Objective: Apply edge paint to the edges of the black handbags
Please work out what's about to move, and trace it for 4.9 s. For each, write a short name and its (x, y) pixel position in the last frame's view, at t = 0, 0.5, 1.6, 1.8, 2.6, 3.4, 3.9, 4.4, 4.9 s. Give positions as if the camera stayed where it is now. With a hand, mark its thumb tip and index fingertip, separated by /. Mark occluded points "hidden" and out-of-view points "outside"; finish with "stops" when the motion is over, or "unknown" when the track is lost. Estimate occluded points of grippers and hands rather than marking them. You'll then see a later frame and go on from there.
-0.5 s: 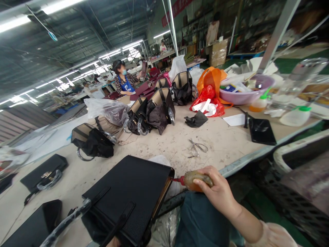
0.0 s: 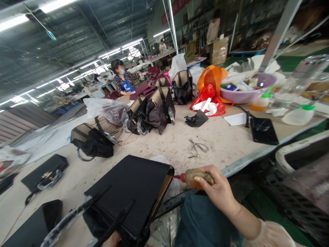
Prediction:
black handbag with plastic-wrapped handles: hidden (133, 193) (160, 157) (160, 156) (159, 156) (160, 154) (163, 152) (167, 150) (168, 150)
stained squeeze bottle with red nozzle: (196, 179) (193, 184) (195, 175) (193, 176) (192, 179) (195, 175) (193, 178) (198, 172) (198, 171)
right hand: (197, 176)/(199, 172) (193, 179)/(195, 176) (196, 173)/(199, 169) (195, 176)/(195, 171) (194, 183)/(192, 180) (199, 180)/(194, 178) (197, 182)/(195, 178) (201, 176)/(198, 173) (200, 173)/(201, 170)

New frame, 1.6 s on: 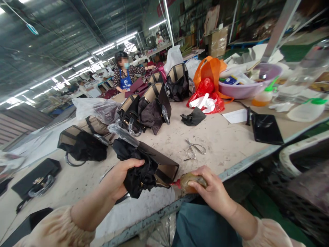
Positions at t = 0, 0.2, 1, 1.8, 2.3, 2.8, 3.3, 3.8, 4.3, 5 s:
black handbag with plastic-wrapped handles: (149, 165) (149, 164) (148, 163) (148, 162) (153, 160) (157, 157) stops
stained squeeze bottle with red nozzle: (190, 183) (188, 184) (186, 188) (190, 183) (188, 187) (193, 180) (193, 178) (193, 177) (194, 182) (194, 184)
left hand: (143, 165)/(148, 163) (144, 163)/(150, 161) (145, 164)/(150, 162) (147, 162)/(151, 159) (152, 155)/(155, 153) (157, 150)/(160, 150) (158, 148)/(162, 148) stops
right hand: (191, 180)/(194, 176) (190, 184)/(190, 179) (189, 192)/(186, 189) (194, 189)/(188, 187) (192, 192)/(189, 188) (196, 184)/(193, 182) (196, 181)/(196, 177) (196, 179)/(197, 176) (197, 184)/(197, 180) (196, 185)/(197, 181)

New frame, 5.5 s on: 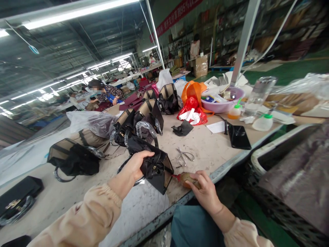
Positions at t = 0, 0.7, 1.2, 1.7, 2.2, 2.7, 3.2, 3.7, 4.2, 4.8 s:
black handbag with plastic-wrapped handles: (154, 164) (153, 165) (152, 173) (152, 172) (154, 162) (155, 155) (154, 152) (156, 152) stops
stained squeeze bottle with red nozzle: (187, 180) (190, 179) (190, 184) (196, 185) (194, 177) (191, 179) (188, 171) (188, 166) (185, 166) (183, 168)
left hand: (154, 155)/(156, 155) (154, 155)/(156, 155) (152, 158)/(151, 157) (150, 157)/(150, 155) (155, 151)/(156, 150) (156, 146)/(156, 146) (157, 143)/(158, 143) (159, 142)/(160, 141) stops
right hand: (189, 181)/(190, 177) (191, 178)/(194, 176) (191, 179)/(194, 177) (197, 180)/(199, 178) (194, 173)/(197, 172) (191, 172)/(194, 172) (189, 166)/(192, 167) (189, 163)/(192, 163) (186, 165)/(186, 164) (186, 170)/(182, 168)

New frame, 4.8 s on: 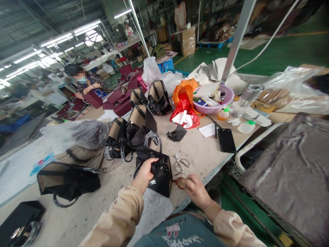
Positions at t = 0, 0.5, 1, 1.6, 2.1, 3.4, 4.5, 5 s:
stained squeeze bottle with red nozzle: (182, 183) (182, 183) (182, 180) (183, 176) (183, 171) (184, 174) (185, 168) (184, 165)
right hand: (185, 184)/(182, 183) (184, 183)/(182, 181) (186, 182)/(182, 181) (186, 178)/(183, 176) (186, 173)/(185, 171) (186, 174)/(184, 172) (187, 169)/(188, 166) (187, 166)/(188, 163)

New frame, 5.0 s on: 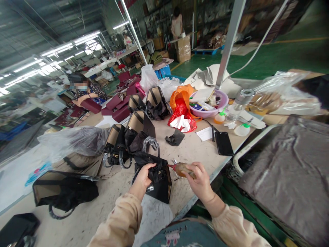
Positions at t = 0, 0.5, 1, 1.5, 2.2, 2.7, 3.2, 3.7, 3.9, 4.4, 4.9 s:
stained squeeze bottle with red nozzle: (182, 169) (183, 175) (184, 168) (184, 170) (185, 167) (185, 167) (185, 167) (184, 169) (184, 166) (189, 171) (208, 178)
right hand: (185, 171)/(186, 167) (184, 175)/(185, 173) (186, 168)/(188, 166) (187, 169)/(188, 167) (187, 166)/(189, 164) (187, 166)/(188, 164) (187, 166)/(188, 164) (186, 167)/(188, 164) (185, 166)/(186, 164) (190, 169)/(192, 166) (212, 168)/(210, 166)

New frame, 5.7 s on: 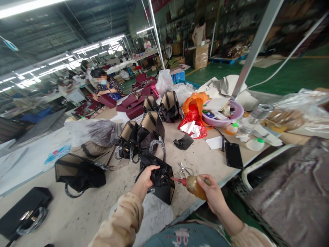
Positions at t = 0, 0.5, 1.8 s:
stained squeeze bottle with red nozzle: (196, 186) (191, 178) (187, 189)
right hand: (199, 177)/(202, 178) (193, 174)/(195, 173) (189, 186)/(189, 183)

